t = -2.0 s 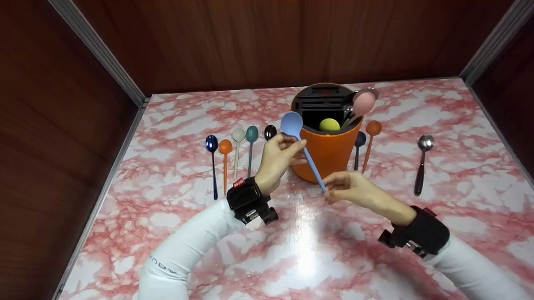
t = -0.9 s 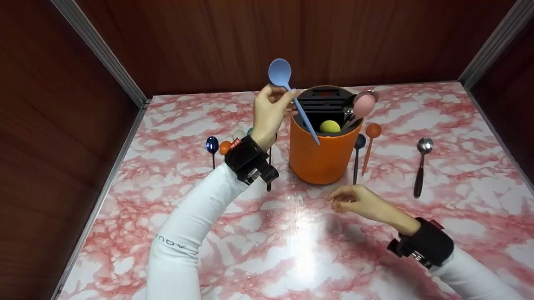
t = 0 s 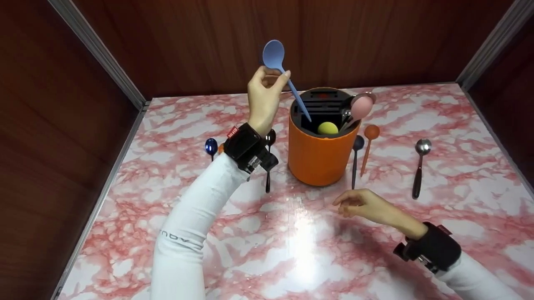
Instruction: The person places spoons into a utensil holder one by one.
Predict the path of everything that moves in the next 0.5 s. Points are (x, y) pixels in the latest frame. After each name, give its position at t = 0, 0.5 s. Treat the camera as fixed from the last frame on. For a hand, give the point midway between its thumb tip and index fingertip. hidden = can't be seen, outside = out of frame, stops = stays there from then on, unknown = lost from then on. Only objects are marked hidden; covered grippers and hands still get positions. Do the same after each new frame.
light blue plastic spoon: (287, 79) (292, 90)
left hand: (290, 72) (295, 84)

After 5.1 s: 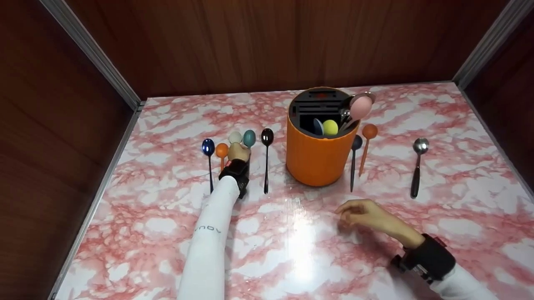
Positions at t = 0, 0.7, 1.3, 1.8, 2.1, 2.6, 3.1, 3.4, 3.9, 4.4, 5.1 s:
teal plastic spoon: (248, 150) (249, 163) (256, 174) (267, 179) (277, 180) (290, 183) (292, 183) (292, 183) (292, 183) (293, 178) (294, 170)
left hand: (251, 149) (255, 154) (262, 160) (275, 166) (281, 168) (288, 172) (292, 174) (293, 176) (293, 176) (295, 171) (296, 161)
right hand: (344, 213) (336, 211) (326, 205) (315, 200) (309, 196) (302, 197) (304, 204) (304, 206) (305, 205) (306, 202) (308, 196)

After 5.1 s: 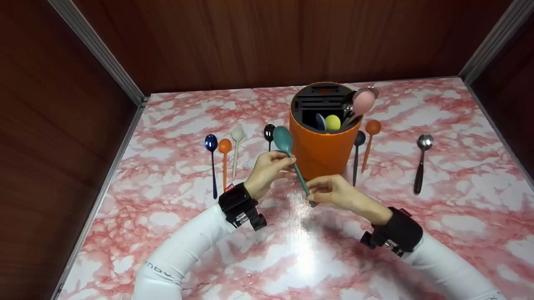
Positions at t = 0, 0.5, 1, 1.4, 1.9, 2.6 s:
teal plastic spoon: (295, 163) (295, 155) (296, 143) (297, 131) (286, 102) (284, 81)
left hand: (299, 157) (299, 147) (299, 135) (300, 121) (290, 96) (289, 74)
right hand: (310, 191) (311, 183) (313, 173) (318, 168) (325, 175) (334, 183)

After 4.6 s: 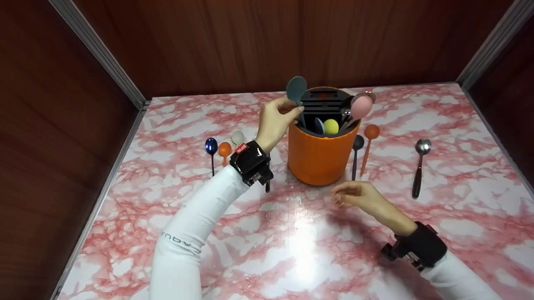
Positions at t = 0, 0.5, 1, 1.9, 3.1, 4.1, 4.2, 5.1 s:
teal plastic spoon: (300, 103) (311, 125) stops
orange plastic spoon: (224, 156) (224, 156) (224, 156) hidden (224, 163) (229, 170) (229, 170) (250, 171)
left hand: (305, 104) (303, 108) (277, 115) (247, 126) (228, 155) (232, 159) (232, 158) (254, 158)
right hand: (338, 191) (337, 193) (340, 195) (344, 197) (350, 199) (350, 200) (350, 200) (341, 199)

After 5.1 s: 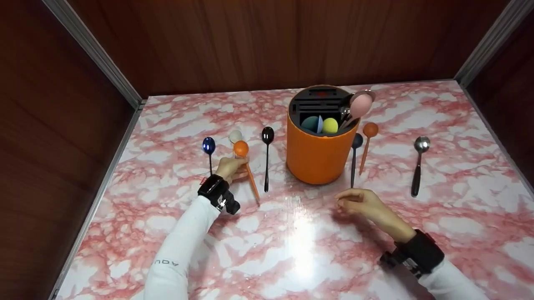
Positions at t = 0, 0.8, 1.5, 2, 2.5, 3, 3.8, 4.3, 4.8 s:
orange plastic spoon: (249, 171) (270, 179) (286, 189) (292, 192) (295, 192) (295, 188) (295, 179) (296, 171) (295, 161)
left hand: (252, 158) (272, 169) (288, 178) (295, 182) (298, 182) (298, 179) (298, 171) (298, 160) (298, 150)
right hand: (341, 198) (325, 197) (317, 200) (313, 205) (312, 208) (314, 208) (314, 202) (313, 193) (312, 186)

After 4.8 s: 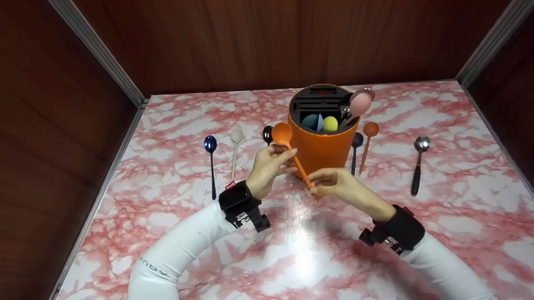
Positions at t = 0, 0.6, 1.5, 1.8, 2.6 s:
orange plastic spoon: (295, 159) (297, 151) (297, 139) (297, 135) (290, 103)
left hand: (298, 148) (299, 139) (299, 126) (297, 120) (290, 91)
right hand: (312, 184) (313, 175) (317, 171) (319, 172) (323, 182)

